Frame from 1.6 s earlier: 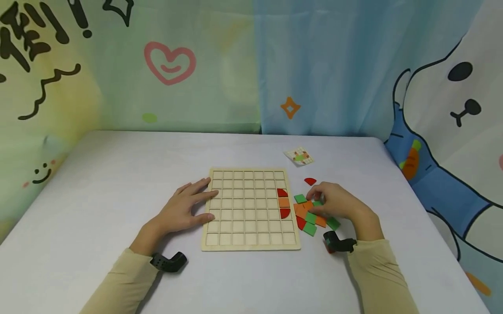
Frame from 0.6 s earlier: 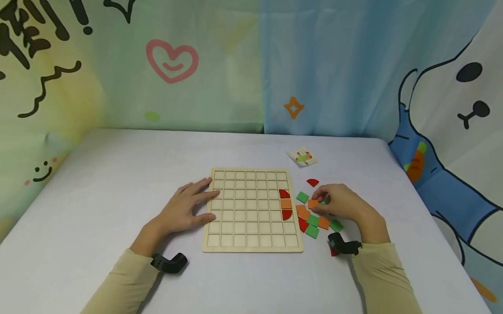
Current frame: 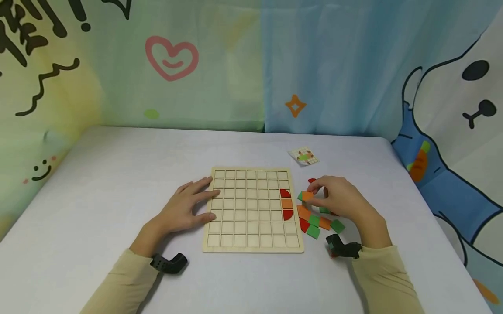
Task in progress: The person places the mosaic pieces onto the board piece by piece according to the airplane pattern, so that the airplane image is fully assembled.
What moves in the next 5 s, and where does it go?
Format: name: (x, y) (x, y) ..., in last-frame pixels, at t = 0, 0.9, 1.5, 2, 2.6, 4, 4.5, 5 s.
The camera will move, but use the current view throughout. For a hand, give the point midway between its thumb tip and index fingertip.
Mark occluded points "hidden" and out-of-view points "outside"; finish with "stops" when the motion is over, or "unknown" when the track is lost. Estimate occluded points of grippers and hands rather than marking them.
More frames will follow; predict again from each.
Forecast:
orange square tile: (307, 196) (280, 212) (278, 214) stops
right hand: (312, 198) (285, 212) (283, 214) (282, 215) (282, 215) (324, 193) (339, 189) (320, 206)

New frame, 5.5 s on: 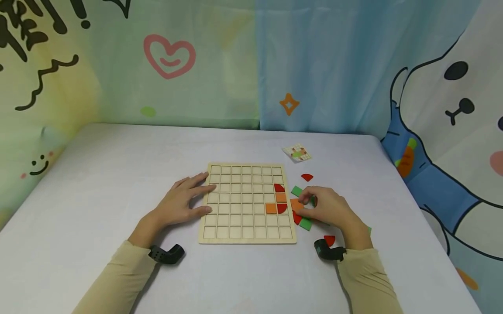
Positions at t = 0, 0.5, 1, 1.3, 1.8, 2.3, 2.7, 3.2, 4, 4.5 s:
orange square tile: (298, 207) (297, 204) (299, 201) (301, 199) (302, 197) (300, 194) (298, 192) (285, 191) (275, 197) (273, 198)
right hand: (303, 207) (303, 205) (304, 201) (306, 201) (305, 196) (304, 194) (302, 190) (291, 192) (281, 195) (278, 196)

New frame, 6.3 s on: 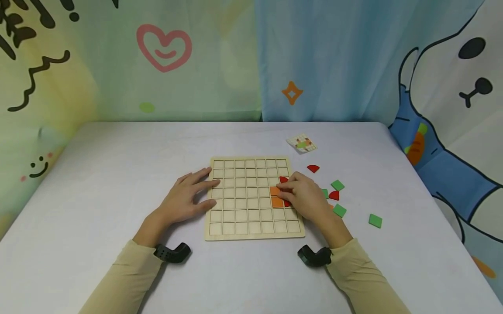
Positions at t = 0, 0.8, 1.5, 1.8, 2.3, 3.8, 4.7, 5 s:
right hand: (282, 190) (282, 190) (282, 189) (285, 186) (327, 178) (340, 183) (340, 183) (335, 182)

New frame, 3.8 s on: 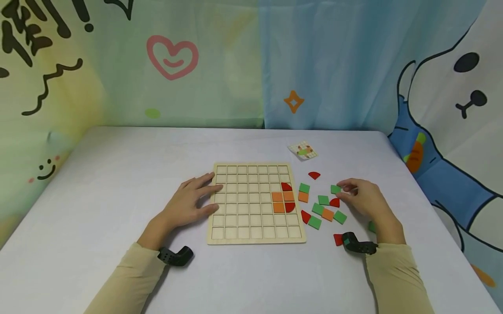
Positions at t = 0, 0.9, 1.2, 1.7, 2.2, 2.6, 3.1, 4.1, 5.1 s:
green square tile: (336, 189) (336, 188) (331, 186) (301, 185) (275, 191) (266, 194) stops
right hand: (340, 189) (340, 190) (335, 188) (307, 186) (282, 191) (273, 193) stops

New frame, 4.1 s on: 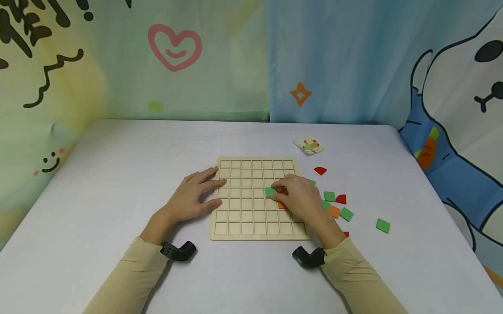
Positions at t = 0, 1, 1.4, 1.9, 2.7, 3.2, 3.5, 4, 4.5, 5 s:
green square tile: (312, 182) (312, 182) (311, 183) (310, 184) (312, 180) (313, 179) (306, 176) (285, 187) (277, 197) (272, 202)
right hand: (276, 191) (276, 192) (293, 179) (315, 183) (319, 181) (319, 180) (312, 179) (293, 188) (284, 198) (280, 203)

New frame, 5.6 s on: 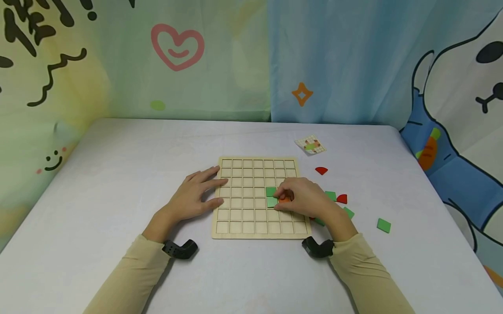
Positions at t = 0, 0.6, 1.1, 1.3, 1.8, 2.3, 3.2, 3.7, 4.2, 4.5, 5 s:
green square tile: (331, 195) (331, 195) (331, 195) (331, 195) (331, 195) (331, 194) (328, 190) (327, 188) (322, 186) (312, 184) (290, 186)
right hand: (280, 203) (281, 203) (277, 196) (277, 197) (306, 186) (333, 196) (332, 191) (334, 190) (329, 188) (320, 188) (298, 188)

